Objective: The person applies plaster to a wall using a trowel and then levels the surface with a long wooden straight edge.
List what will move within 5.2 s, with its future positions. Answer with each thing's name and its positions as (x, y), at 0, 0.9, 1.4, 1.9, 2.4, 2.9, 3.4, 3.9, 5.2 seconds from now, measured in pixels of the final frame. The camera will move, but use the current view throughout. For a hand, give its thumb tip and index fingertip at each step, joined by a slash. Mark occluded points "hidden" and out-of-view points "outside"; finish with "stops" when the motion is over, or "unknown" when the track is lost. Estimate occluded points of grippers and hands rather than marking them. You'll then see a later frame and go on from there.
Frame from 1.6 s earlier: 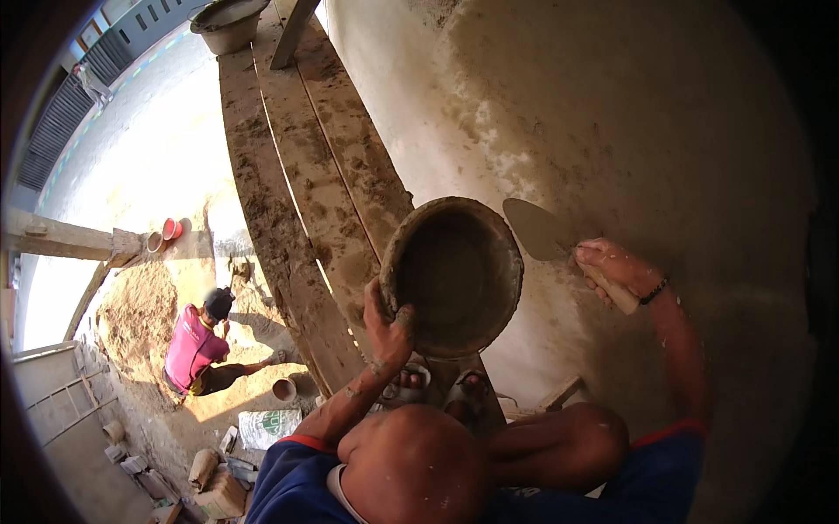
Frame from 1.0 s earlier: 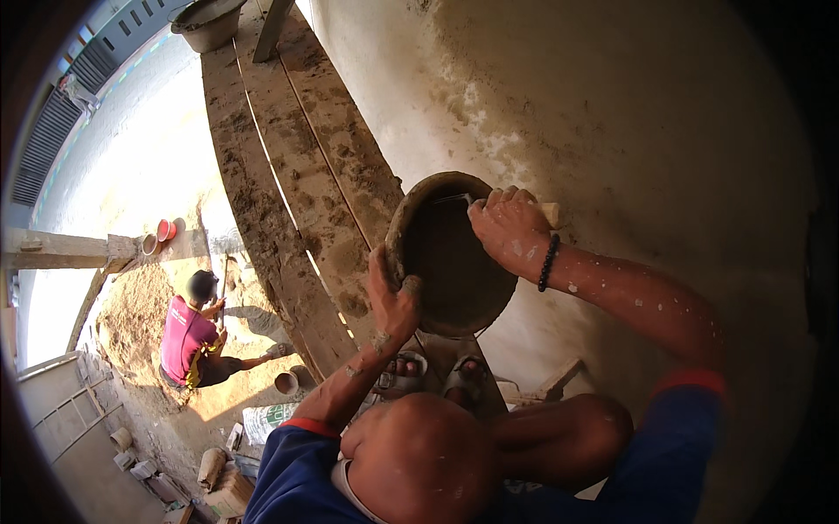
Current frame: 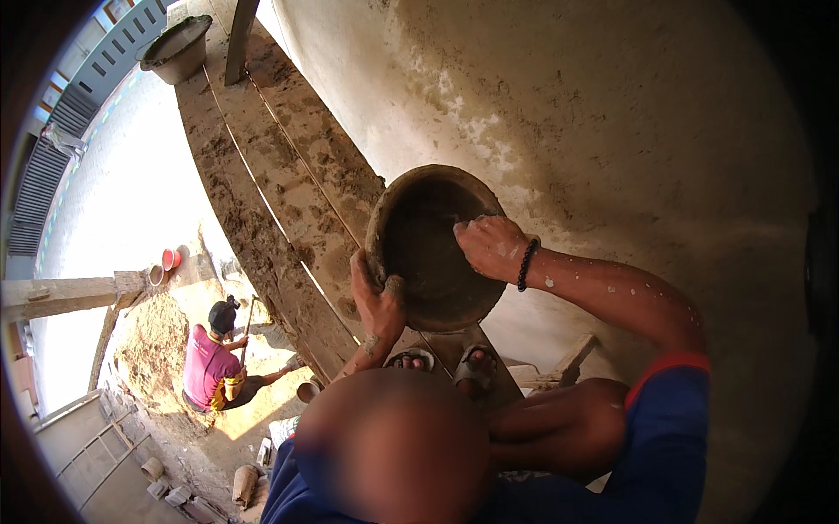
mortar-caked plaster bucket: (437, 248) (441, 246) (435, 245) (432, 243) (441, 244) (438, 246) (438, 240) (444, 233) (421, 236)
wooden-handled trowel: (448, 223) (458, 258) (453, 209) (454, 233) (452, 266) (441, 221) (443, 202) (435, 248) (423, 236)
left hand: (391, 278)/(369, 246) (400, 272)/(375, 241) (386, 271)/(368, 241) (382, 270)/(363, 240) (394, 269)/(373, 238) (385, 266)/(358, 233) (378, 257)/(348, 229) (398, 252)/(369, 225) (361, 253)/(335, 231)
right hand: (474, 245)/(477, 241) (488, 273)/(491, 269) (478, 241)/(483, 235) (479, 265)/(481, 255) (475, 286)/(478, 281) (459, 246)/(464, 239) (468, 233)/(474, 226) (463, 269)/(463, 266) (447, 265)/(450, 256)

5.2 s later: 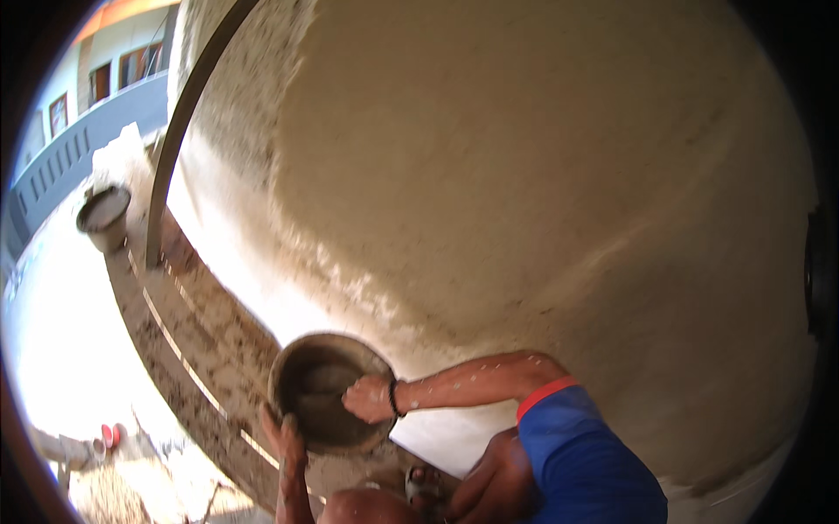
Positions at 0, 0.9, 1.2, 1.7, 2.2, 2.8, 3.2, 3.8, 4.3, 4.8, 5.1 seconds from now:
mortar-caked plaster bucket: (332, 393) (342, 396) (342, 397) (344, 394) (346, 394) (350, 397) (349, 395) (349, 395) (354, 399) (346, 397) (346, 399)
wooden-handled trowel: (334, 393) (360, 411) (348, 372) (362, 403) (348, 365) (366, 410) (359, 386) (348, 358) (360, 404) (354, 388) (369, 415)
left hand: (289, 417)/(263, 403) (303, 404)/(289, 403) (303, 409)/(290, 406) (304, 410)/(292, 407) (308, 410)/(295, 405) (319, 414)/(305, 412) (314, 413)/(303, 411) (316, 414)/(303, 408) (322, 419)/(310, 417) (314, 418)/(303, 413) (308, 422)/(299, 417)
right hand: (361, 410)/(361, 402) (383, 416)/(389, 411) (382, 385)/(390, 379) (395, 419)/(395, 412) (373, 379)/(374, 374) (392, 416)/(402, 417) (383, 397)/(386, 396) (372, 377)/(377, 375) (388, 415)/(394, 411) (377, 398)/(379, 395) (403, 421)/(403, 414)

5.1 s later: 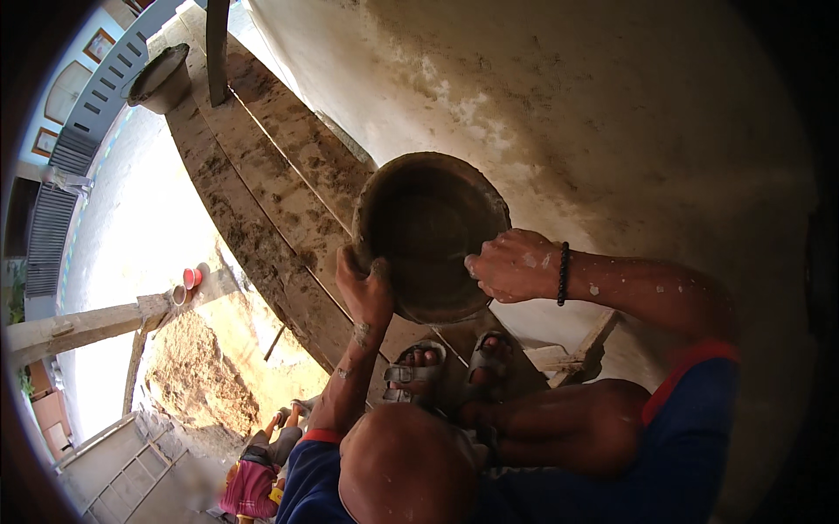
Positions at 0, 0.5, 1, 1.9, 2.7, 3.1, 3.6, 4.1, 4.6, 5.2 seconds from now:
mortar-caked plaster bucket: (431, 237) (437, 236) (428, 240) (384, 247) (390, 243) (404, 242) (396, 244) (398, 244) (412, 242) (400, 241)
wooden-handled trowel: (456, 262) (450, 262) (465, 224) (423, 235) (485, 125) (445, 250) (425, 243) (606, 68) (452, 240) (438, 225)
left hand: (378, 260)/(368, 253) (382, 252)/(372, 243) (384, 264)/(371, 255) (331, 279)/(322, 266) (338, 275)/(328, 264) (361, 268)/(350, 258) (344, 273)/(333, 261) (340, 272)/(328, 263) (365, 263)/(355, 254) (343, 267)/(334, 257)
right hand: (496, 280)/(497, 271) (484, 286)/(486, 278) (502, 230)/(498, 220) (475, 257)/(473, 231) (553, 151)/(548, 130) (474, 252)/(459, 234) (488, 263)/(481, 236) (632, 99)/(635, 90) (485, 244)/(466, 226) (509, 243)/(499, 209)

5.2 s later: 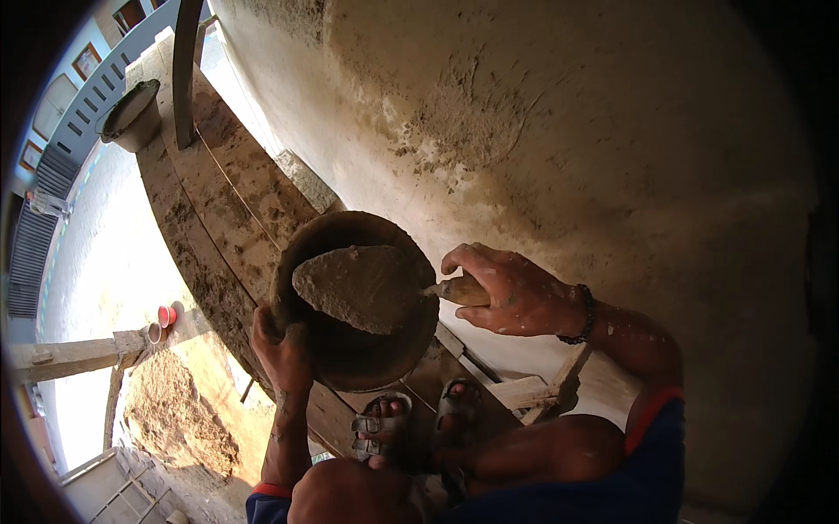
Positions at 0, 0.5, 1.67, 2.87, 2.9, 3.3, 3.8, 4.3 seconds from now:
mortar-caked plaster bucket: (355, 300) (356, 300) (360, 303) (396, 323) (397, 323) (391, 327) (375, 324) (401, 324)
wooden-handled trowel: (387, 288) (587, 59) (396, 303) (426, 306) (425, 313) (406, 335) (477, 326) (490, 297)
left hand: (299, 328)/(291, 317) (303, 327)/(293, 321) (304, 328)/(295, 311) (353, 343)/(341, 323) (357, 344)/(344, 324) (344, 343)/(332, 324) (313, 341)/(304, 318) (347, 343)/(338, 317)
right hand: (461, 303)/(450, 268) (610, 104)/(617, 87) (454, 324)/(439, 297) (459, 325)/(447, 306) (456, 335)/(446, 315) (456, 356)/(443, 329) (546, 345)/(537, 316) (546, 335)/(540, 308)

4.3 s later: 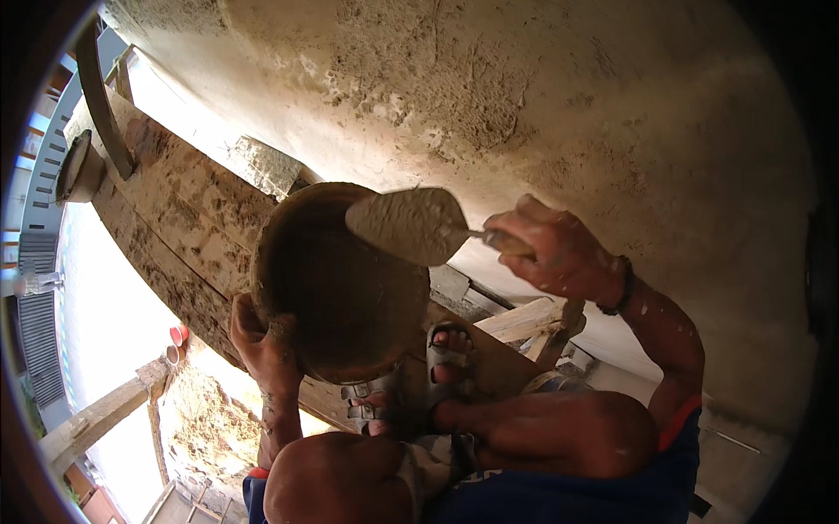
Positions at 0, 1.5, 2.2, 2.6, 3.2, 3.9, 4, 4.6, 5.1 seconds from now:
mortar-caked plaster bucket: (340, 282) (335, 273) (429, 243) (372, 241) (391, 245) (389, 228) (385, 218) (403, 231) (419, 232)
wooden-handled trowel: (433, 228) (623, 126) (443, 269) (483, 300) (520, 236) (422, 244) (451, 226) hidden (467, 222)
left hand: (287, 316)/(271, 292) (276, 310)/(255, 290) (363, 266)/(350, 236) (304, 277)/(286, 237) (331, 266)/(314, 245) (308, 259)/(289, 231) (296, 255)/(275, 224) (316, 252)/(301, 223) (363, 255)/(343, 230)
right hand: (512, 260)/(498, 228) (665, 190)/(664, 163) (484, 301)/(467, 271) (583, 313)/(573, 271) (595, 270)/(586, 231) (502, 274)/(484, 231) (556, 276)/(540, 217) unknown

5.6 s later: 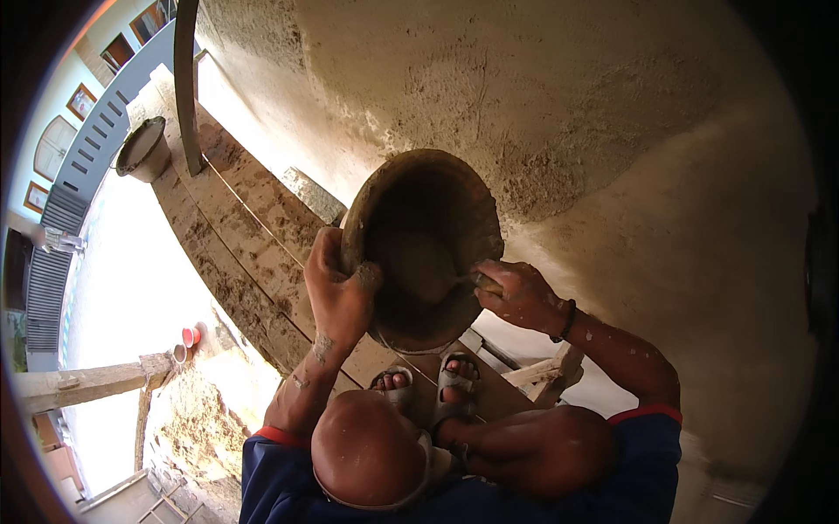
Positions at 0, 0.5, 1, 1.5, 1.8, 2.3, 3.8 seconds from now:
mortar-caked plaster bucket: (421, 250) (348, 261) (348, 258) (403, 247) (392, 242) (347, 238) (476, 184)
wooden-handled trowel: (435, 271) (423, 291) (530, 156) (441, 266) (411, 255) (436, 244) (491, 209)
left hand: (371, 266)/(359, 248) (302, 288)/(289, 271) (304, 282)/(292, 267) (374, 264)/(365, 232) (343, 266)/(332, 245) (294, 265)/(281, 245) (418, 169)/(408, 141)
right hand: (481, 296)/(473, 271) (513, 302)/(503, 271) (588, 207)/(584, 182) (466, 278)/(459, 263) (458, 278)/(448, 255) (552, 262)/(535, 228) (513, 237)/(499, 217)

